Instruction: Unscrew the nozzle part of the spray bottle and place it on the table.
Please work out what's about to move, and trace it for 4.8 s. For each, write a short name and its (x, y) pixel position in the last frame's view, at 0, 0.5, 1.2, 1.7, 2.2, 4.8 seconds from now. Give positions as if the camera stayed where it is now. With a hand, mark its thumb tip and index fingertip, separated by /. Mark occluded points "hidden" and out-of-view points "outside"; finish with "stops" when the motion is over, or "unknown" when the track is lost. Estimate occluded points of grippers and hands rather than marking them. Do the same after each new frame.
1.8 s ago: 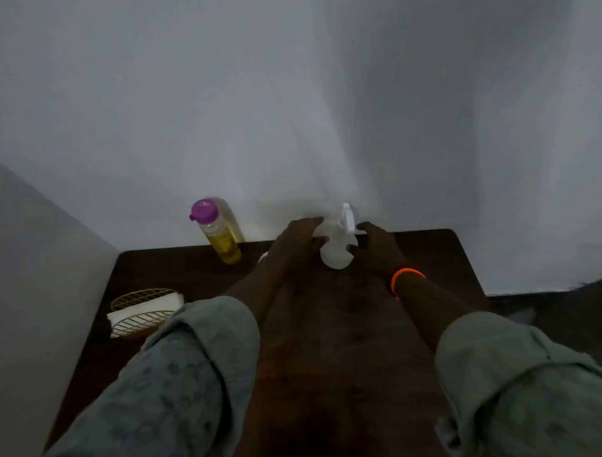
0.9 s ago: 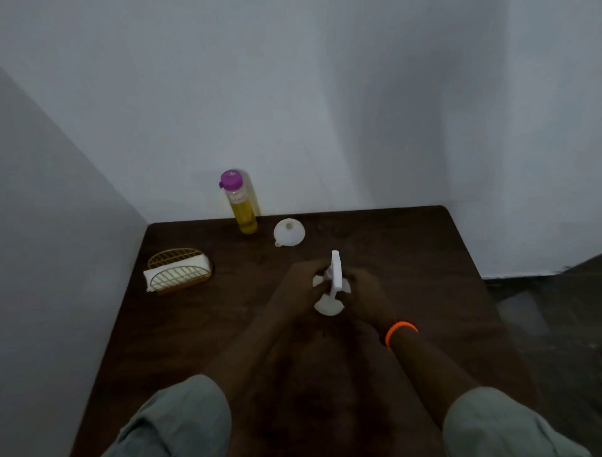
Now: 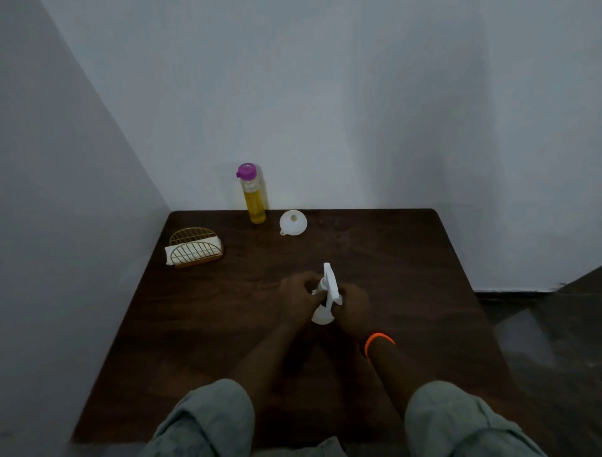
white trigger spray nozzle with tube: (330, 285) (328, 283) (326, 282) (325, 279) (328, 276) (223, 337)
left hand: (325, 289)/(323, 286) (321, 291)/(317, 284) (323, 291)/(316, 279) (321, 289)/(315, 280) (332, 284)/(321, 279) (145, 361)/(126, 347)
right hand: (329, 297)/(330, 291) (329, 299)/(326, 292) (327, 300)/(323, 293) (324, 293)/(323, 286) (326, 294)/(327, 287) (315, 291)/(323, 285)

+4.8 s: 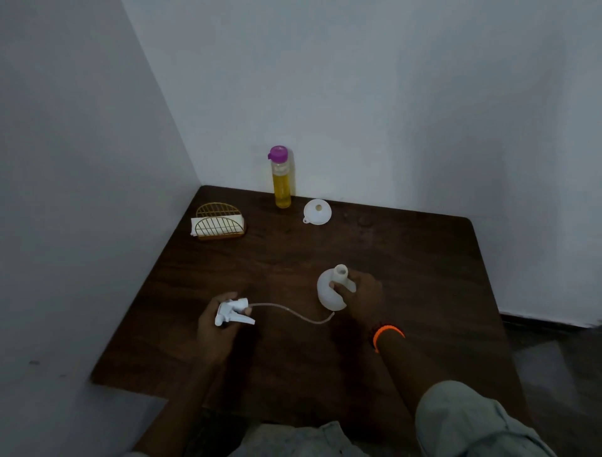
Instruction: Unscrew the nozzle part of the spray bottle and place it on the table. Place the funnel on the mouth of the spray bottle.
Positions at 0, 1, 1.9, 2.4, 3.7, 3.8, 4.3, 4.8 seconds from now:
white trigger spray nozzle with tube: (233, 312) (239, 321) (244, 325) stops
white plastic funnel: (317, 212) (317, 212) (317, 212) (318, 209) (343, 250) (343, 252) (342, 260) (343, 259)
left hand: (160, 321)/(144, 304) (247, 333)/(243, 310) (292, 241)/(288, 232) (306, 215)/(307, 205) (320, 243)/(328, 236) (319, 244)/(328, 239) (316, 253)/(327, 247) (319, 247)/(323, 246)
right hand: (330, 283)/(338, 278) (330, 281)/(337, 272) (362, 240)/(360, 233) (330, 223)/(329, 210) (366, 244)/(364, 245) (365, 247)/(362, 247) (363, 255)/(361, 257) (363, 238)/(363, 256)

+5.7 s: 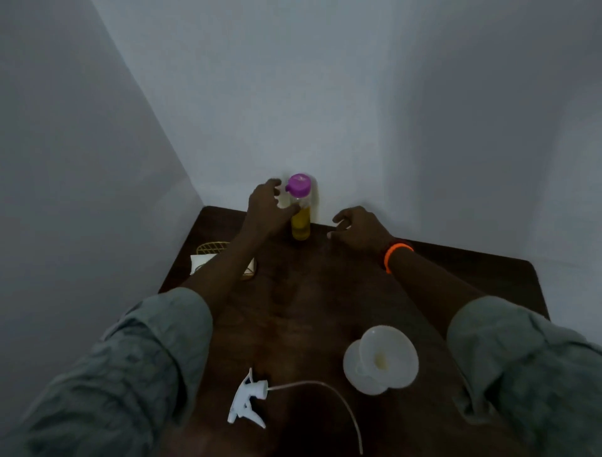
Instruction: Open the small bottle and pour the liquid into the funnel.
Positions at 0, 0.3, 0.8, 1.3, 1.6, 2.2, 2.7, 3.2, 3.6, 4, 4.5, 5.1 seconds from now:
slim clear bottle: (300, 218) (302, 217) (315, 241) (327, 261) (340, 268) (343, 273) (337, 271) (336, 275) (340, 275) (353, 266) (370, 268) (424, 277)
purple bottle cap: (299, 185) (302, 184) (318, 201) (335, 216) (349, 230) (354, 236) (346, 236) (339, 238) (324, 232) (289, 300) (291, 335) (288, 344)
left hand: (301, 207)/(279, 183) (311, 201)/(298, 180) (328, 217)/(321, 190) (357, 223)/(332, 197) (339, 237)/(322, 216) (356, 254)/(335, 200) (363, 253)/(339, 194) (359, 247)/(343, 204) (349, 235)/(326, 198) (307, 307)/(295, 278) (301, 345)/(297, 319) (353, 322)/(347, 350)
right hand: (327, 236)/(334, 224) (305, 222)/(311, 207) (308, 236)/(310, 207) (319, 249)/(325, 221) (327, 259)/(338, 236) (328, 269)/(340, 240) (329, 264)/(337, 239) (318, 273)/(329, 239) (320, 280)/(334, 252) (336, 273)/(351, 251) (355, 277)/(368, 253) (413, 287)/(425, 260)

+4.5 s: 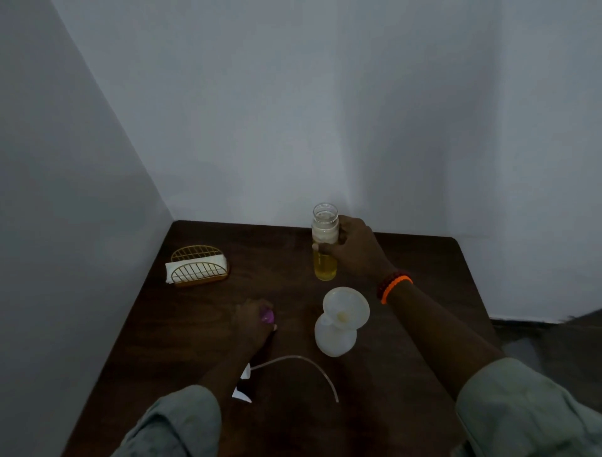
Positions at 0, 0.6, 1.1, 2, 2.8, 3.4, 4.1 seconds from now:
slim clear bottle: (325, 243) (367, 244) (397, 281) (402, 285) stops
left hand: (277, 327)/(271, 306) (315, 283)/(313, 308) (335, 302)/(337, 306) (331, 298)/(335, 302) stops
right hand: (313, 246)/(321, 230) (356, 248)/(364, 228) (382, 288)/(386, 255) (385, 303)/(370, 262) (386, 301)/(365, 263) (389, 300)/(365, 262) (393, 299)/(368, 261)

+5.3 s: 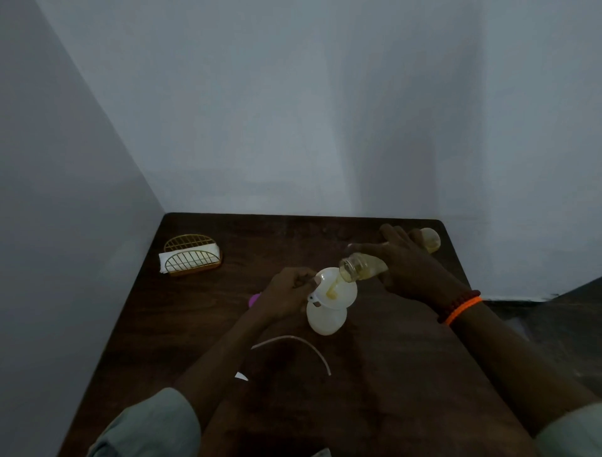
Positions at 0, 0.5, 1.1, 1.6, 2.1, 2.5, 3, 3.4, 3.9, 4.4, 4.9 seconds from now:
slim clear bottle: (387, 256) (387, 256) (387, 255) (387, 255) (387, 254) (387, 254) (387, 254) (383, 260) (368, 263) stops
left hand: (318, 277)/(322, 281) (317, 278)/(322, 281) (317, 277)/(322, 282) (317, 278)/(322, 282) (319, 277)/(322, 284) (318, 277)/(322, 282) (318, 277)/(322, 283) (316, 276)/(321, 283) (313, 274)/(316, 291) (280, 281)/(283, 283) (269, 308)/(263, 294)
right hand: (377, 275)/(351, 242) (378, 276)/(352, 243) (378, 275)/(351, 242) (379, 276)/(352, 243) (378, 274)/(352, 243) (378, 275)/(352, 244) (378, 276)/(352, 245) (374, 278)/(350, 246) (357, 284)/(355, 244) (358, 276)/(363, 247) (357, 275)/(361, 246)

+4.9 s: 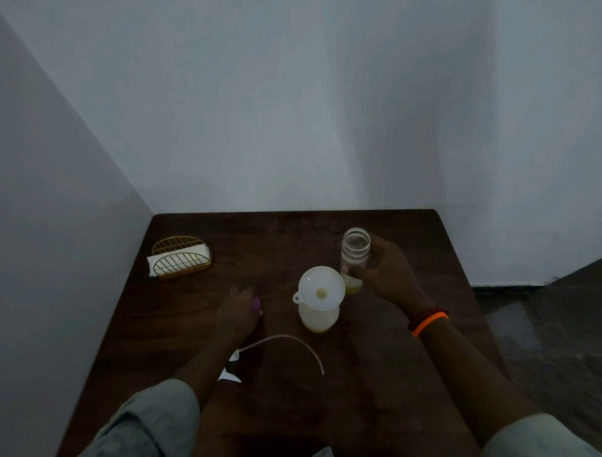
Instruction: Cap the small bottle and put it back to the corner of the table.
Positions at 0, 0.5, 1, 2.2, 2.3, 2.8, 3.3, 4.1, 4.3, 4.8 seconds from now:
slim clear bottle: (354, 260) (357, 255) (358, 262) (359, 261) (363, 257) (364, 248) (359, 246) (336, 231) (314, 225) (249, 203)
purple bottle cap: (255, 303) (291, 238) (359, 226) (364, 219) (370, 215) (369, 206) (363, 203) (330, 189) (306, 178) (239, 163)
left hand: (261, 308)/(254, 294) (299, 246)/(291, 225) (363, 238)/(360, 208) (359, 223)/(350, 191) (348, 215)/(341, 188) (346, 210)/(340, 183) (348, 207)/(339, 178) (347, 200)/(345, 171) (324, 190)/(324, 161) (256, 180)/(242, 161)
right hand: (346, 272)/(349, 242) (347, 265)/(352, 235) (347, 263)/(352, 240) (345, 254)/(355, 227) (351, 251)/(361, 224) (349, 240)/(362, 212) (345, 237)/(357, 211) (321, 229)/(327, 196) (303, 221)/(305, 195) (238, 202)/(244, 175)

